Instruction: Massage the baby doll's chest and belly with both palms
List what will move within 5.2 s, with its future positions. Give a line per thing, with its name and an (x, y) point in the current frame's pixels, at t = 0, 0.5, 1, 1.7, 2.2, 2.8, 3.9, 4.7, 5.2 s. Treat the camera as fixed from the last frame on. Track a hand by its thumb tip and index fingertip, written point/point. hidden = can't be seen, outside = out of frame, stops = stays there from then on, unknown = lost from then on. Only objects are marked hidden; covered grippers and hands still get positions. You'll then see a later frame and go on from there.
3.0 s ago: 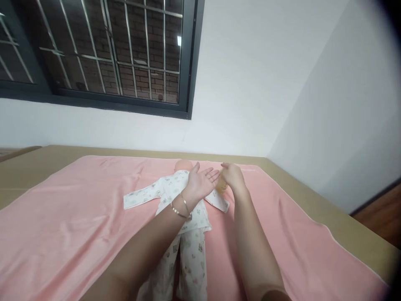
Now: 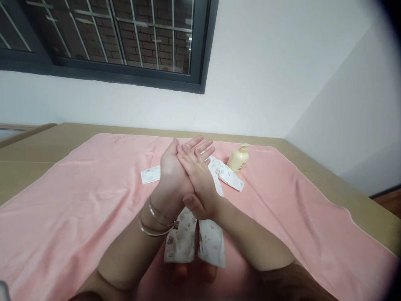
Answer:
right hand: (179, 199)/(176, 152) (185, 170)/(182, 141) (189, 167)/(183, 161) (192, 163)/(189, 157) (191, 164)/(189, 158) (194, 163)/(192, 156) (202, 158)/(205, 152) (203, 157)/(205, 153) (201, 161)/(196, 159)

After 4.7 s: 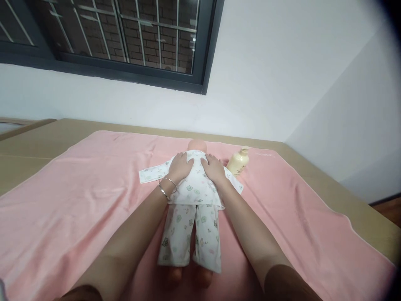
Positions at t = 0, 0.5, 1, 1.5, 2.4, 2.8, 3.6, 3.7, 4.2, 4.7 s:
left hand: (192, 159)/(189, 155) (197, 163)/(201, 163) (193, 158)/(187, 153) (193, 159)/(188, 154) (193, 161)/(190, 157) (194, 160)/(195, 156) (194, 166)/(194, 164) (195, 162)/(193, 158) (196, 161)/(192, 154) (196, 161)/(192, 154)
right hand: (202, 158)/(205, 155) (200, 162)/(195, 160) (201, 159)/(206, 154) (200, 160)/(206, 154) (201, 161)/(202, 158) (200, 160)/(198, 158) (198, 165)/(195, 164) (200, 161)/(196, 161) (200, 160)/(201, 155) (200, 160)/(201, 155)

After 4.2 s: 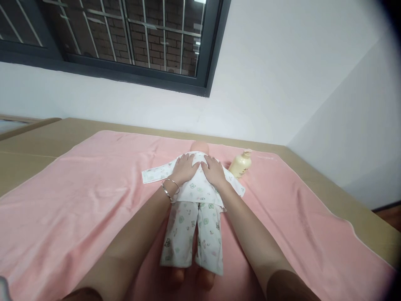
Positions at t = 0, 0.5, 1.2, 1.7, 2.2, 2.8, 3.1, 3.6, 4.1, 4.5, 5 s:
left hand: (198, 162)/(195, 155) (199, 162)/(195, 155) (198, 162)/(195, 155) (198, 162)/(195, 155) (194, 165)/(197, 165) (197, 167)/(196, 167) (197, 162)/(198, 163) (200, 165)/(200, 163) (201, 164)/(194, 155) stops
right hand: (203, 162)/(204, 156) (203, 162)/(204, 157) (203, 162)/(203, 157) (203, 161)/(203, 156) (202, 164)/(199, 168) (200, 165)/(199, 165) (201, 163)/(198, 162) (202, 168)/(199, 160) (205, 160)/(205, 156) stops

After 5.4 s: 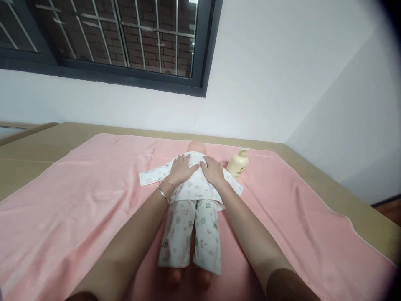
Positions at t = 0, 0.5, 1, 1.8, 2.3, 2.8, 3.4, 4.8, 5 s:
left hand: (198, 164)/(190, 155) (192, 174)/(197, 173) (194, 161)/(193, 157) (195, 161)/(193, 157) (196, 170)/(196, 166) (196, 163)/(192, 156) stops
right hand: (202, 161)/(203, 157) (195, 171)/(194, 165) (200, 161)/(200, 156) (201, 161)/(200, 158) (197, 171)/(196, 161) (201, 162)/(200, 156) stops

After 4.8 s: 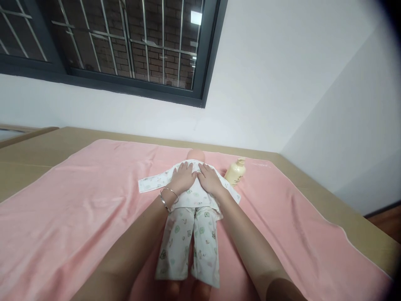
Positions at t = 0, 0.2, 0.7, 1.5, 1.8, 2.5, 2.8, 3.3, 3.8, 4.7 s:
left hand: (195, 172)/(193, 164) (195, 172)/(192, 165) (193, 171)/(196, 166) (193, 172)/(195, 171) (194, 170)/(190, 164) (195, 172)/(197, 170) (195, 170)/(192, 164) (195, 170)/(192, 164) (190, 167)/(185, 167) (189, 167)/(183, 167)
right hand: (199, 172)/(199, 164) (198, 171)/(198, 164) (197, 173)/(194, 166) (198, 173)/(195, 172) (200, 169)/(203, 165) (198, 172)/(198, 168) (198, 171)/(201, 164) (198, 171)/(200, 166) (203, 169)/(204, 166) (192, 174)/(193, 164)

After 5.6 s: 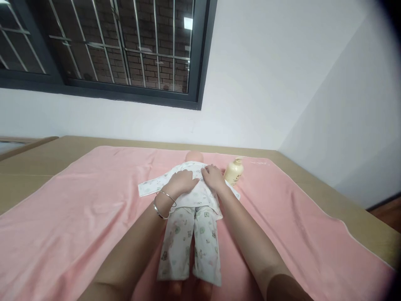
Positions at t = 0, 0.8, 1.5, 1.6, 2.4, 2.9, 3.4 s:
left hand: (198, 179)/(193, 180) (199, 205)/(200, 204) (199, 201)/(197, 205) (198, 199)/(197, 203) (203, 213)/(201, 218) (232, 155)/(240, 156) (225, 156)/(231, 157)
right hand: (203, 168)/(203, 169) (212, 161)/(211, 156) (212, 161)/(211, 155) (212, 161)/(211, 156) (215, 157)/(213, 153) (249, 156)/(246, 146) (241, 164)/(232, 157)

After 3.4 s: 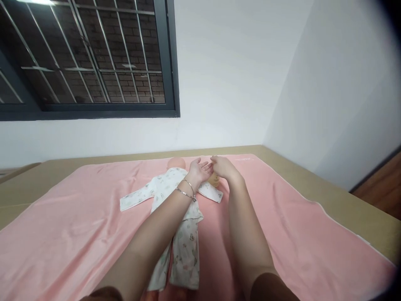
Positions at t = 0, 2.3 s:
right hand: (215, 165)/(208, 160) (146, 199)/(141, 160)

